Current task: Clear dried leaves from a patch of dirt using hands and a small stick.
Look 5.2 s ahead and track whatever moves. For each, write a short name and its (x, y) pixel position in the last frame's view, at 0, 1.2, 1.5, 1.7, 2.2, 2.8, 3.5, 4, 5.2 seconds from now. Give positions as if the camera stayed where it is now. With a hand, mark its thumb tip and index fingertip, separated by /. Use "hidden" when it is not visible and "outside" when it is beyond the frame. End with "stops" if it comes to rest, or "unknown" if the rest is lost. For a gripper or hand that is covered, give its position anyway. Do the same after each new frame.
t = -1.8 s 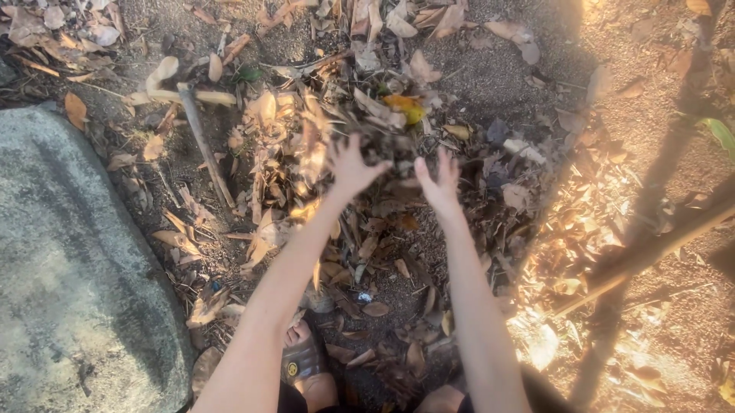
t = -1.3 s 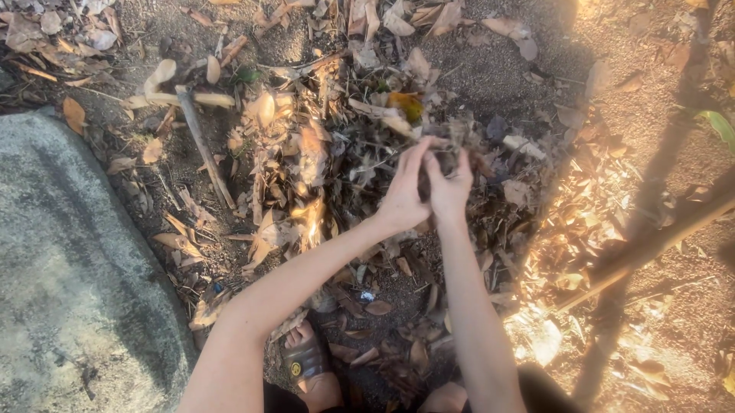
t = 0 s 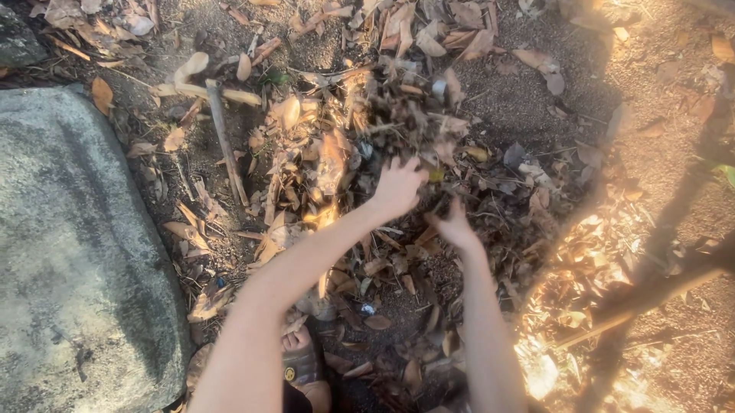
bunch of dried leaves: (423, 161) (490, 187) (528, 193) (528, 193) (450, 190) (516, 200) (395, 181) (468, 193) (512, 200)
left hand: (408, 198)/(419, 181) (476, 194)/(488, 162) (490, 227)/(506, 161) (435, 189)/(425, 117) (404, 177)/(416, 171) (481, 210)/(490, 158) (381, 190)/(379, 177) (461, 206)/(472, 178) (422, 156)/(386, 89)
right hand: (421, 214)/(456, 188) (494, 179)/(502, 175) (544, 209)/(573, 194) (497, 204)/(530, 189) (466, 201)/(479, 189) (534, 201)/(556, 192) (406, 186)/(428, 172) (461, 187)/(461, 177) (432, 213)/(455, 196)

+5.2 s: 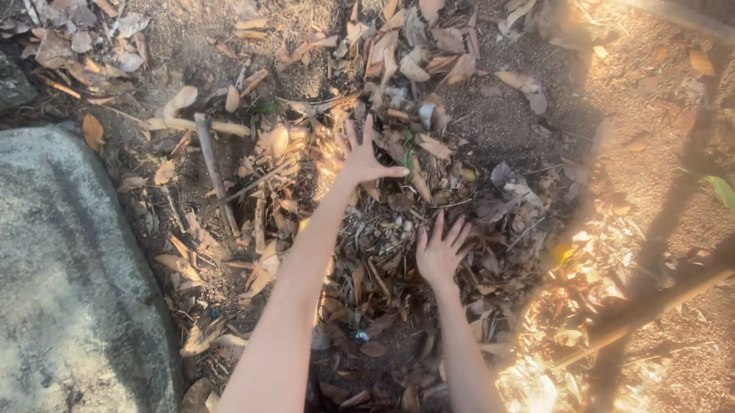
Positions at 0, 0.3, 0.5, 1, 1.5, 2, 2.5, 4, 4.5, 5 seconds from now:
bunch of dried leaves: (500, 212) (403, 167) (405, 174) (498, 195) (509, 204) (509, 204) (440, 190) (370, 185) (504, 201) (419, 238)
left hand: (408, 174)/(370, 111) (404, 185)/(385, 150) (398, 191)/(388, 158) (476, 211)/(499, 190) (470, 202)/(472, 165) (437, 206)/(426, 136) (412, 201)/(416, 176) (378, 186)/(364, 174) (347, 214)/(298, 177) (418, 231)/(409, 192)
right hand: (422, 229)/(444, 210) (422, 228)/(443, 208) (423, 227)/(444, 208) (494, 198)/(511, 199) (505, 221)/(544, 208) (433, 237)/(457, 217) (434, 239)/(458, 214) (417, 226)/(441, 208) (417, 225)/(444, 207) (427, 241)/(440, 208)

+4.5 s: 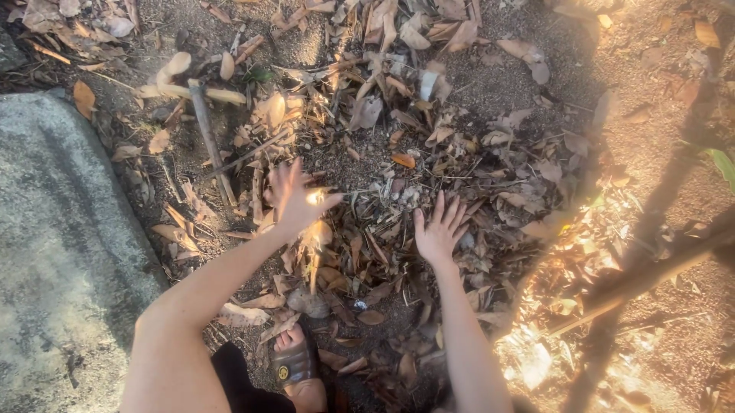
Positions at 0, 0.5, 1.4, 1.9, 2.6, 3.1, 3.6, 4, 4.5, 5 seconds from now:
bunch of dried leaves: (505, 184) (418, 221) (391, 220) (410, 209) (544, 189) (511, 183) (511, 183) (411, 143) (426, 194) (548, 186)
left hand: (345, 197)/(295, 158) (416, 214)/(408, 174) (372, 236)/(340, 169) (412, 214)/(401, 159) (527, 214)/(542, 141) (419, 167)/(385, 101) (414, 135)/(367, 70) (399, 156)/(397, 134) (412, 209)/(417, 187) (539, 217)/(558, 162)
right hand: (416, 208)/(444, 190) (426, 225)/(440, 190) (437, 174)/(466, 159) (399, 174)/(415, 169) (565, 170)/(568, 163) (405, 230)/(448, 178) (413, 236)/(448, 195) (417, 233)/(449, 194) (448, 183)/(444, 168) (547, 189)/(551, 157)

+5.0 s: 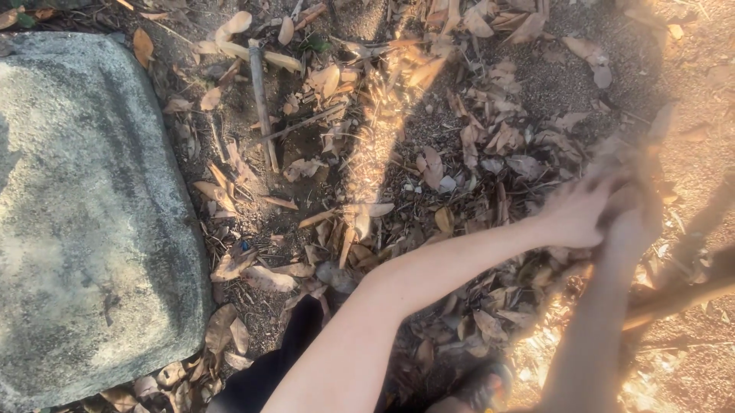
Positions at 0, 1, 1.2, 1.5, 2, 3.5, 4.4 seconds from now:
bunch of dried leaves: (614, 195) (452, 182) (467, 169) (549, 162) (565, 202) (465, 174) (523, 206)
left hand: (604, 224)/(636, 171) (438, 176)/(416, 128) (466, 183)/(468, 134) (557, 169)/(569, 131) (501, 267)/(543, 216) (477, 193)/(478, 181) (458, 248)/(489, 232)
right hand: (619, 197)/(630, 165) (482, 157)/(507, 152) (461, 161)/(482, 151) (556, 156)/(565, 143) (591, 198)/(630, 190) (465, 173)/(469, 162) (536, 190)/(549, 175)

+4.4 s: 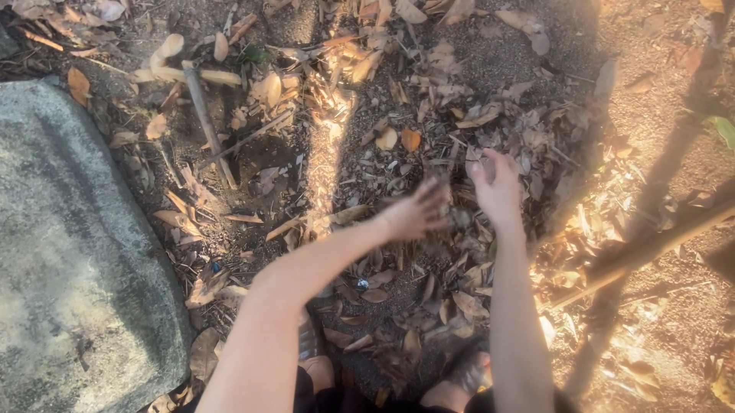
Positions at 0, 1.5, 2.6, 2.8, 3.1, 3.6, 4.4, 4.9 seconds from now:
bunch of dried leaves: (471, 184) (364, 210) (570, 173) (529, 159) (529, 159) (431, 130) (554, 139) (506, 163)
left hand: (418, 236)/(444, 214) (360, 258)/(339, 198) (534, 200)/(586, 146) (501, 180)/(511, 143) (407, 122)/(388, 84) (447, 154)/(429, 104) (534, 153)/(549, 136) (406, 143)/(381, 80)
right hand: (476, 166)/(488, 150) (435, 169)/(458, 150) (585, 148)/(567, 150) (525, 191)/(562, 155) (441, 190)/(474, 170) (435, 201)/(464, 179) (437, 200)/(461, 183) (438, 180)/(456, 163)

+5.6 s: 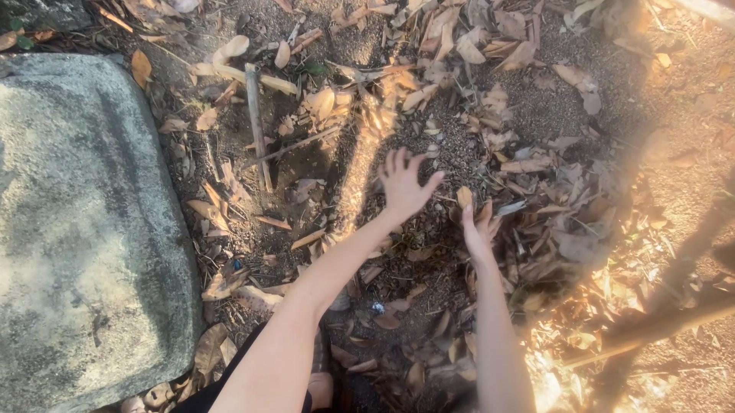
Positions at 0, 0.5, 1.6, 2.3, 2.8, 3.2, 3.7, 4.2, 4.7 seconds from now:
thick gray stick: (258, 127) (258, 127) (258, 127) (258, 127) (258, 127) (258, 127) (258, 127) (258, 127) (310, 124)
thin brown twig: (299, 143) (299, 143) (299, 143) (299, 143) (299, 143) (299, 143) (299, 143) (299, 143) (353, 124)
bunch of dried leaves: (551, 209) (529, 209) (532, 215) (554, 200) (554, 200) (416, 112) (544, 198) stops
left hand: (442, 173)/(424, 155) (533, 192)/(527, 172) (495, 244)/(513, 202) (420, 151)/(405, 107) (405, 132)/(381, 84) (407, 144)/(416, 129) (551, 218)/(564, 200) (351, 143)/(346, 108) (356, 163)/(335, 159)
right hand: (467, 203)/(492, 198) (527, 205)/(516, 195) (508, 236)/(541, 239) (477, 211)/(516, 199) (476, 215)/(508, 206) (475, 212)/(508, 203) (570, 212)/(564, 197) (447, 221)/(478, 200) (450, 218)/(483, 201)

